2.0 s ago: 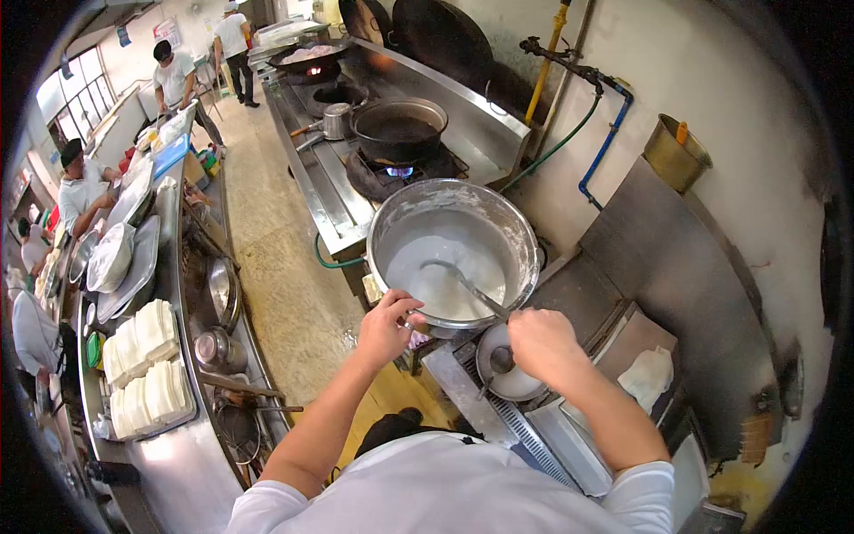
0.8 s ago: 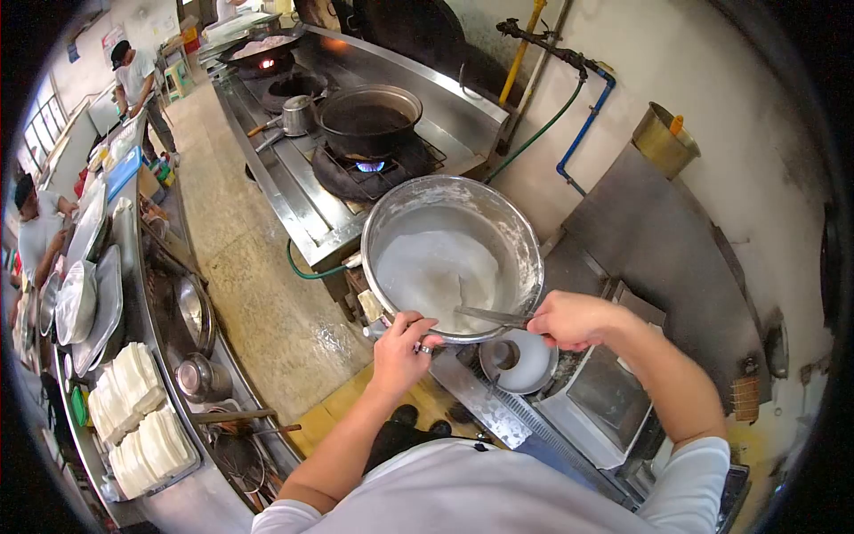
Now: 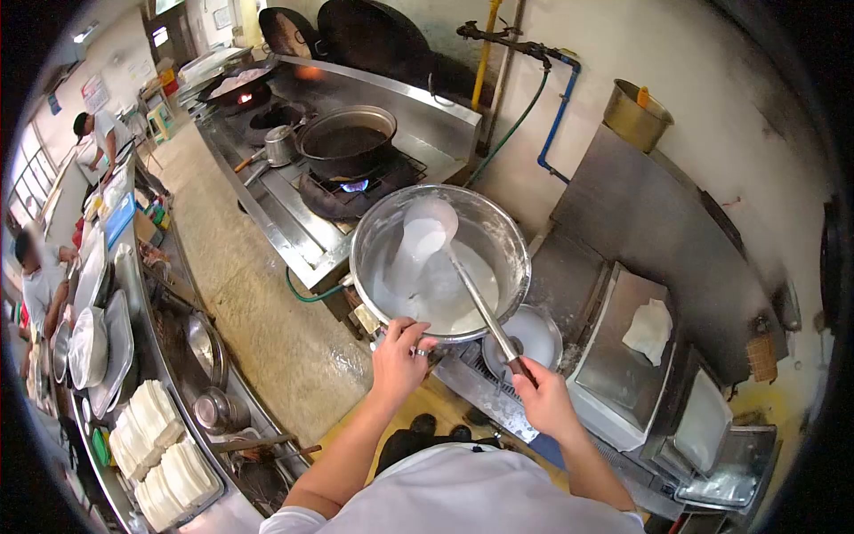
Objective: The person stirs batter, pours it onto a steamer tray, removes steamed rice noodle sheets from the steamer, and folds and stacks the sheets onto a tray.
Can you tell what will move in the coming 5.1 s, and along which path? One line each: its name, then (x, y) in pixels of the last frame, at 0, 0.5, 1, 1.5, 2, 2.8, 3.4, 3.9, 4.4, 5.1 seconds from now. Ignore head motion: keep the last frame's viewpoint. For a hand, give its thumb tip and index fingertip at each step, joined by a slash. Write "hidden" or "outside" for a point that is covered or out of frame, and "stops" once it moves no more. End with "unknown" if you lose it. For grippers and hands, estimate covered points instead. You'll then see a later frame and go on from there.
long-handled metal ladle: (463, 278) (474, 278) (461, 326) stops
left hand: (431, 339)/(425, 327) (434, 339)/(428, 327) (496, 376)/(501, 364) (629, 442)/(633, 430) (630, 462)/(628, 459) (582, 470)/(586, 452) (596, 502)/(611, 477) (645, 521)/(659, 504) (650, 504)/(659, 487) (592, 480)/(588, 469)
right hand: (515, 378)/(514, 365) (513, 349)/(519, 329) (539, 362)/(553, 335) (647, 441)/(650, 434) (681, 429)/(679, 429) (583, 475)/(590, 454) (602, 500)/(622, 477) (668, 525)/(684, 515) (685, 474)/(692, 462) (603, 501)/(605, 485)

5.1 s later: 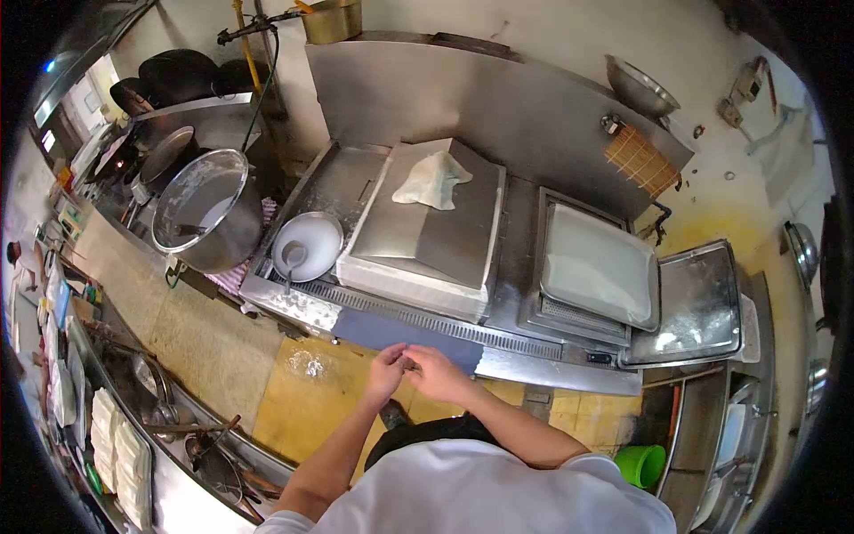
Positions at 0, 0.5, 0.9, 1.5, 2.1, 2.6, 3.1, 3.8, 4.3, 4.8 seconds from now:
peaked steel steamer lid: (430, 214) (430, 214) (430, 214) (426, 217) (424, 211) (423, 202) (321, 98) (115, 393) (177, 497) (193, 516)
small white towel: (432, 180) (432, 180) (432, 180) (429, 181) (427, 179) (426, 170) (329, 54) (109, 420) (166, 519) (177, 531)
left hand: (408, 355)/(405, 345) (392, 354)/(377, 334) (366, 340)/(355, 330) (355, 344)/(345, 336) (332, 340)/(324, 333) (320, 339)/(314, 332) (267, 349)/(264, 335) (196, 490)/(189, 482) outside outside
right hand: (407, 374)/(406, 353) (401, 337)/(405, 329) (433, 213)/(442, 204) (432, 172)/(443, 177) (431, 173)/(442, 178) (429, 168)/(442, 166) (325, 57)/(355, 54) (114, 419)/(105, 413) (159, 512)/(152, 508) (168, 528)/(163, 522)

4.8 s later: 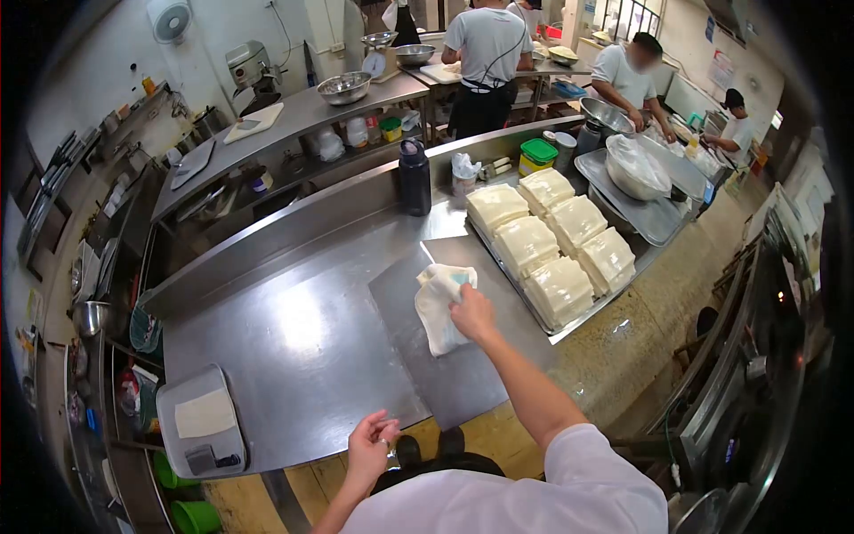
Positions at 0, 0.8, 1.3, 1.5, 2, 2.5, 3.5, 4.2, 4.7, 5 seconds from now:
peaked steel steamer lid: (454, 327) (454, 356) stops
left hand: (391, 427)/(387, 413) (434, 454)/(445, 444) outside outside outside outside unknown
right hand: (452, 305)/(463, 297) (441, 482)/(452, 478) outside outside outside outside unknown

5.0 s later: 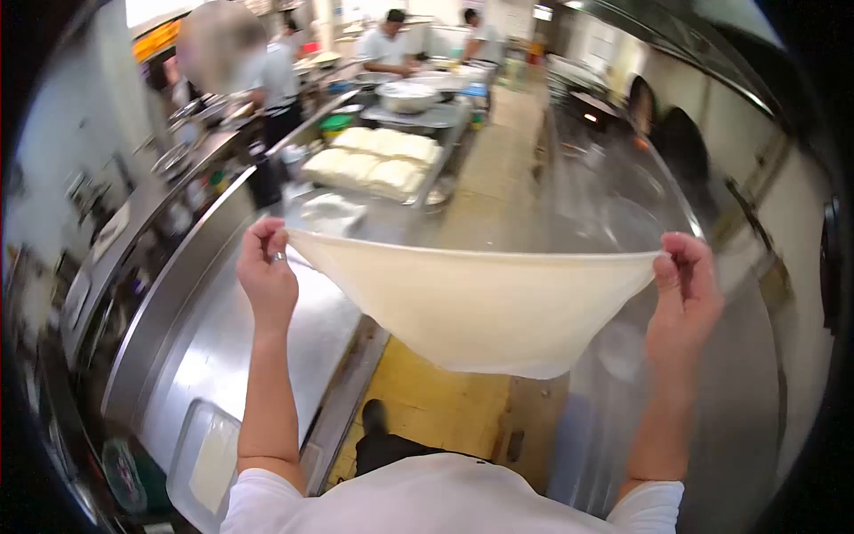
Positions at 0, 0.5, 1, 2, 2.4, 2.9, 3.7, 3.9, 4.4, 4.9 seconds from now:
white steaming cloth: (474, 304) (191, 262) (153, 254) (235, 329) (235, 326) (233, 327) (229, 325) (242, 332) (252, 338) (252, 337)
left hand: (277, 233)/(281, 229) (102, 263)/(104, 264) (85, 283)/(86, 288) (232, 339)/(222, 335) (208, 321)/(197, 319) (222, 311)/(210, 306) (177, 347)/(174, 345) (197, 368)/(195, 364) (187, 347)/(171, 348) (209, 360)/(205, 357)
right hand: (663, 256)/(665, 255) (257, 130)/(259, 129) (197, 161)/(198, 159) (255, 298)/(251, 292) (229, 271)/(233, 264) (213, 308)/(217, 298) (232, 258)/(229, 258) (258, 271)/(254, 273) (260, 283)/(252, 282) (263, 281)/(251, 277)

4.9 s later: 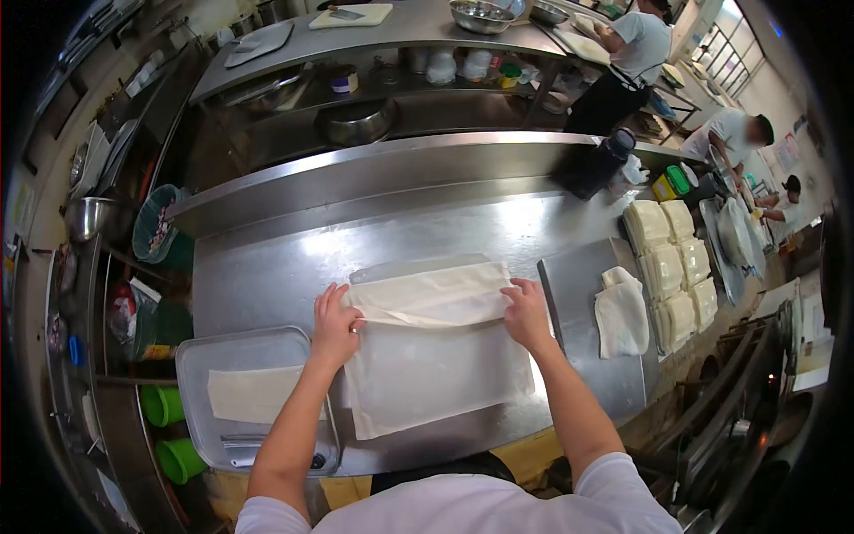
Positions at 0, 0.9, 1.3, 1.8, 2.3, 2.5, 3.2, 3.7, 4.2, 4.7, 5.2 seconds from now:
white steaming cloth: (435, 347) (462, 398) (474, 426) (474, 426) (474, 426) hidden hidden hidden hidden hidden hidden
left hand: (360, 324)/(359, 316) (466, 477)/(464, 458) (513, 525)/(524, 514) outside outside outside outside outside outside unknown
right hand: (510, 311)/(503, 290) (520, 475)/(521, 458) (532, 516)/(543, 503) outside outside outside outside outside unknown

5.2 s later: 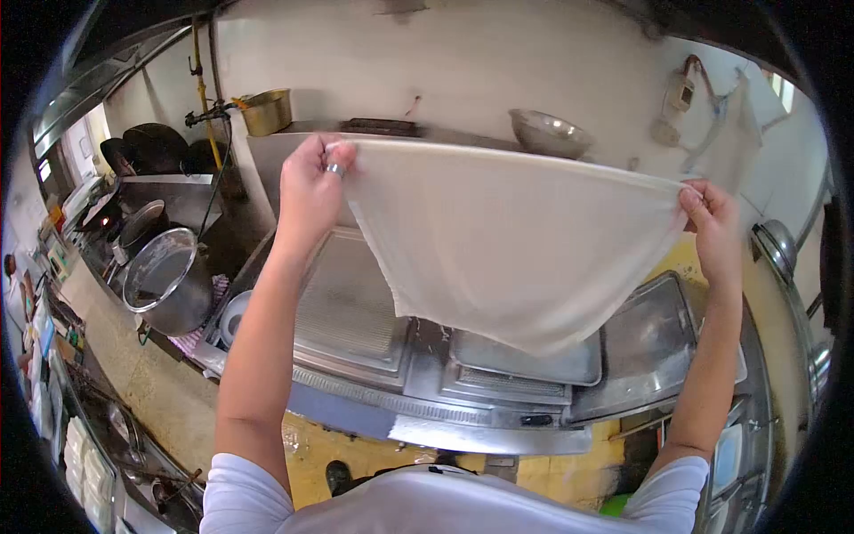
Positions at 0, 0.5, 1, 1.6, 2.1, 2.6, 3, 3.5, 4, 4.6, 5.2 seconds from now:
white steaming cloth: (507, 243) (297, 259) (274, 292) (333, 341) (350, 315) (355, 310) (346, 303) (337, 303) (333, 287) (337, 296) (355, 317)
left hand: (346, 142)/(349, 149) (175, 166)/(185, 168) (195, 221)/(200, 223) (284, 287)/(283, 287) (306, 250)/(306, 250) (315, 239)/(315, 238) (312, 233)/(310, 229) (312, 247)/(317, 238) (309, 246)/(319, 237) (275, 326)/(281, 317) (282, 352)/(285, 340)
right hand: (685, 189)/(676, 190) (458, 181)/(457, 183) (383, 268)/(382, 267) (405, 321)/(410, 322) (421, 279)/(427, 281) (429, 265)/(434, 266) (392, 270)/(403, 267) (316, 240)/(321, 240) (267, 328)/(274, 334) (374, 353)/(377, 355) (413, 261)/(425, 248)

